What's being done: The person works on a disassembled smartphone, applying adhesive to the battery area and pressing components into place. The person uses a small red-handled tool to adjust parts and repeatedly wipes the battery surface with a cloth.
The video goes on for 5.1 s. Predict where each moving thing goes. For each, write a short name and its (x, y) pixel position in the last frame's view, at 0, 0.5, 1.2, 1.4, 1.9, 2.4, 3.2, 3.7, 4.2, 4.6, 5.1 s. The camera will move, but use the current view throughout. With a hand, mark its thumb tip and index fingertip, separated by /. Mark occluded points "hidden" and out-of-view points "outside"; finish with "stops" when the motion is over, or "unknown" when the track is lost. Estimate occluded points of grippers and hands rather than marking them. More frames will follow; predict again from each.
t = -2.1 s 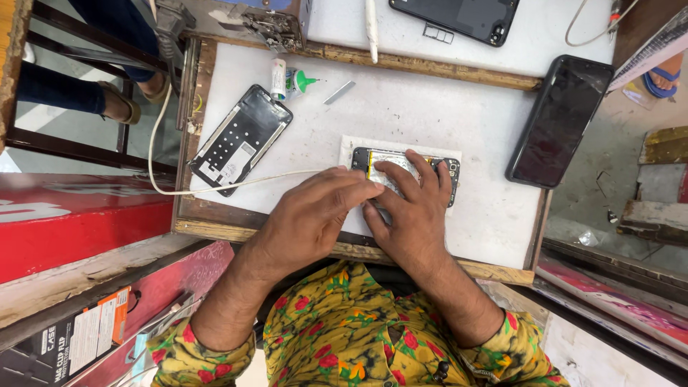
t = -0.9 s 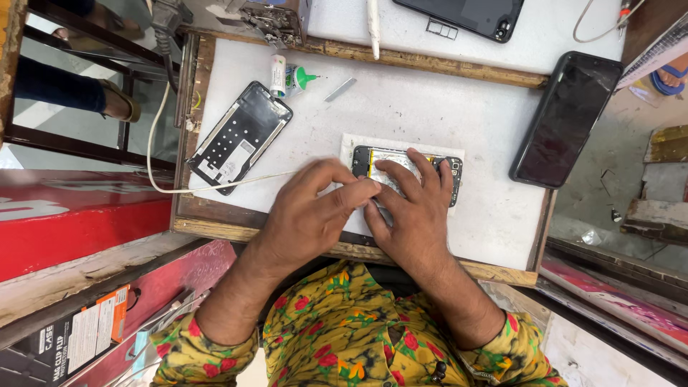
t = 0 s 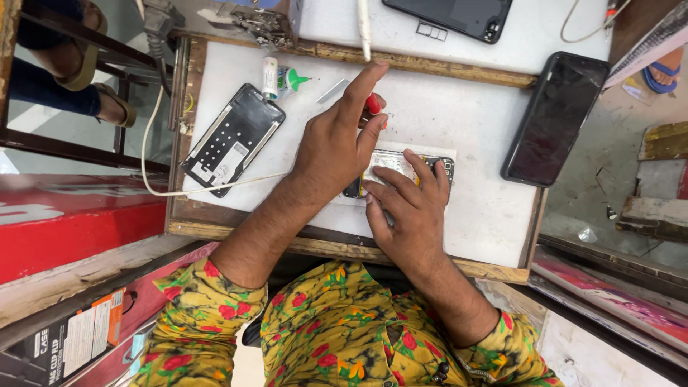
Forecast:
red-handled screwdriver: (372, 105) (342, 140) (342, 176) (354, 194) (349, 191) (325, 175) hidden hidden hidden hidden hidden
left hand: (384, 119)/(376, 66) (362, 151)/(329, 97) (369, 187)/(327, 139) (379, 201)/(346, 172) (370, 193)/(340, 170) (346, 175)/(320, 152) (344, 187)/(369, 159) (351, 186)/(376, 160) (351, 183)/(378, 159) (342, 180)/(367, 149) (352, 186)/(379, 160)
right hand: (372, 199)/(367, 186) (388, 195)/(395, 177) (379, 198)/(386, 193) (378, 200)/(385, 193) (373, 203)/(382, 178) (368, 199)/(366, 182) (517, 263)/(520, 251) unknown

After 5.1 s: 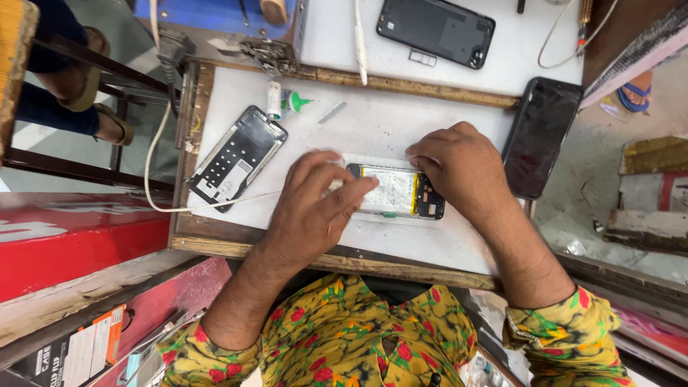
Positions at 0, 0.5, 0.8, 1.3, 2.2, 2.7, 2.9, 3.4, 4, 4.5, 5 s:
red-handled screwdriver: hidden hidden hidden hidden (336, 235) (339, 235) (337, 231) (317, 191) (328, 183) hidden hidden
left hand: (351, 202)/(377, 178) (359, 202)/(377, 181) (350, 203)/(372, 178) (349, 200)/(359, 174) (354, 239)/(333, 208) (356, 239)/(332, 208) (358, 237)/(330, 204) (335, 189)/(308, 164) (345, 184)/(322, 159) (352, 197)/(369, 164) (363, 192)/(390, 160)
right hand: (416, 162)/(415, 153) (413, 158)/(416, 153) (415, 139)/(422, 133) (391, 222)/(392, 219) (366, 242)/(375, 237) (365, 244)/(374, 237) (363, 244)/(374, 237) (372, 244)/(379, 245) (366, 249)/(380, 257) (382, 270)/(379, 265) outside

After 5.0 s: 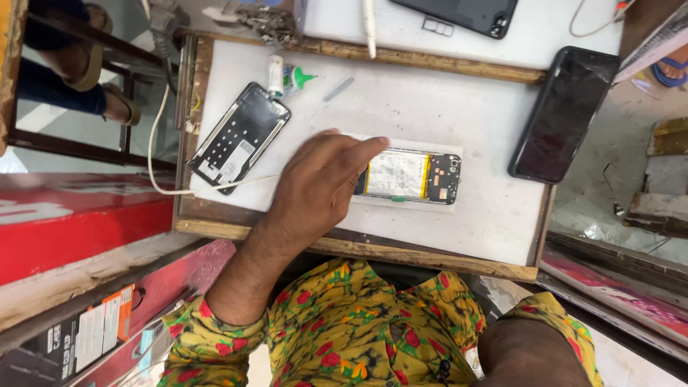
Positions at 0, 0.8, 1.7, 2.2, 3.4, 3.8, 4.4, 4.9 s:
left hand: (357, 172)/(385, 136) (343, 165)/(363, 132) (339, 166)/(362, 132) (337, 165)/(351, 133) (348, 168)/(356, 143) (347, 161)/(351, 136) (345, 169)/(362, 145) (376, 127)/(355, 71)
right hand: outside outside (394, 126)/(396, 123) (390, 126)/(395, 123) (491, 111)/(501, 91) (507, 129)/(598, 87) (362, 213)/(361, 183) (363, 207)/(360, 182)

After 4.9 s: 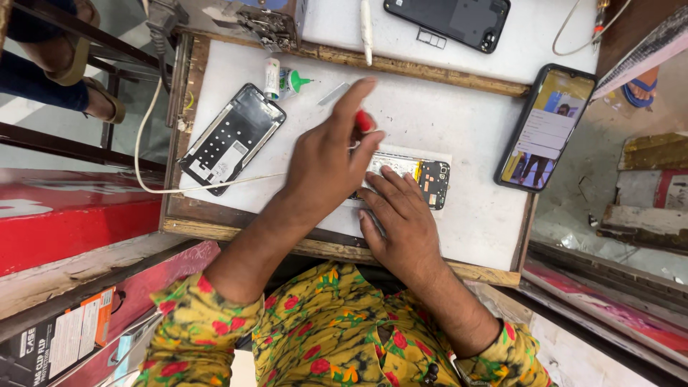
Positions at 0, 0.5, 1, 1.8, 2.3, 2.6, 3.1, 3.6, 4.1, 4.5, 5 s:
red-handled screwdriver: (363, 121) (378, 112) (355, 186) (353, 194) (357, 203) (379, 210) (352, 184) (325, 159) (338, 154) (336, 156) (343, 154)
left hand: (382, 139)/(367, 85) (392, 129)/(382, 75) (372, 200)/(343, 154) (371, 204)/(341, 165) (378, 213)/(350, 178) (388, 219)/(375, 203) (392, 219)/(386, 205) (342, 160)/(318, 133) (351, 158)/(337, 132) (350, 158)/(335, 132) (356, 156)/(346, 128)
right hand: (363, 216)/(362, 191) (372, 217)/(369, 197) (390, 212)/(395, 193) (387, 212)/(395, 207) (384, 215)/(393, 209) (385, 212)/(392, 208) (382, 212)/(392, 204) (385, 204)/(386, 200) stops

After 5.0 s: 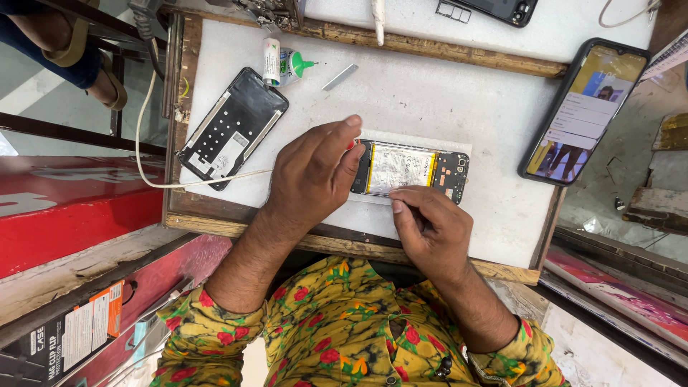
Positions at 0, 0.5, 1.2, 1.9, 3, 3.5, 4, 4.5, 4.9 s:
red-handled screwdriver: (351, 145) hidden hidden hidden hidden hidden (357, 125) (388, 66) (375, 70)
left hand: (366, 146)/(354, 117) (365, 145)/(391, 110) (375, 139)/(394, 103) (378, 148)/(398, 114) (384, 146)/(398, 117) (381, 146)/(398, 118) (372, 132)/(365, 87) (395, 81)/(395, 21) (392, 82)/(365, 18)
right hand: (398, 202)/(395, 193) (387, 213)/(385, 203) (369, 243)/(367, 235) (372, 248)/(372, 243) (372, 237)/(371, 232) (371, 238)/(370, 233) (371, 236)/(372, 231) (374, 239)/(373, 232) (407, 199)/(404, 191)

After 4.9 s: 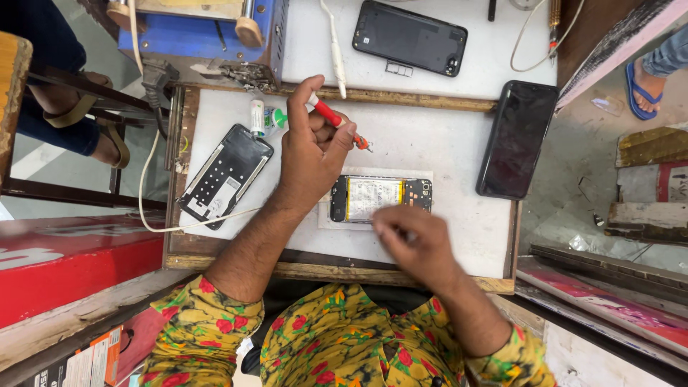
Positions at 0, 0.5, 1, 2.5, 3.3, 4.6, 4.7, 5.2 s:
red-handled screwdriver: (332, 117) (319, 117) (319, 120) (338, 139) (346, 152) (319, 185) (320, 183) hidden
left hand: (348, 125)/(318, 79) (340, 125)/(301, 81) (343, 129)/(302, 84) (360, 148)/(328, 110) (370, 159)/(345, 127) (335, 187)/(313, 167) (335, 186)/(315, 165) (342, 186)/(357, 154)
right hand: (376, 221)/(372, 214) (361, 153)/(362, 141) (367, 156)/(367, 148) (372, 159)/(377, 153) (369, 167)/(373, 149) (427, 120)/(424, 135) (418, 123)/(417, 131) (382, 158)/(386, 147)

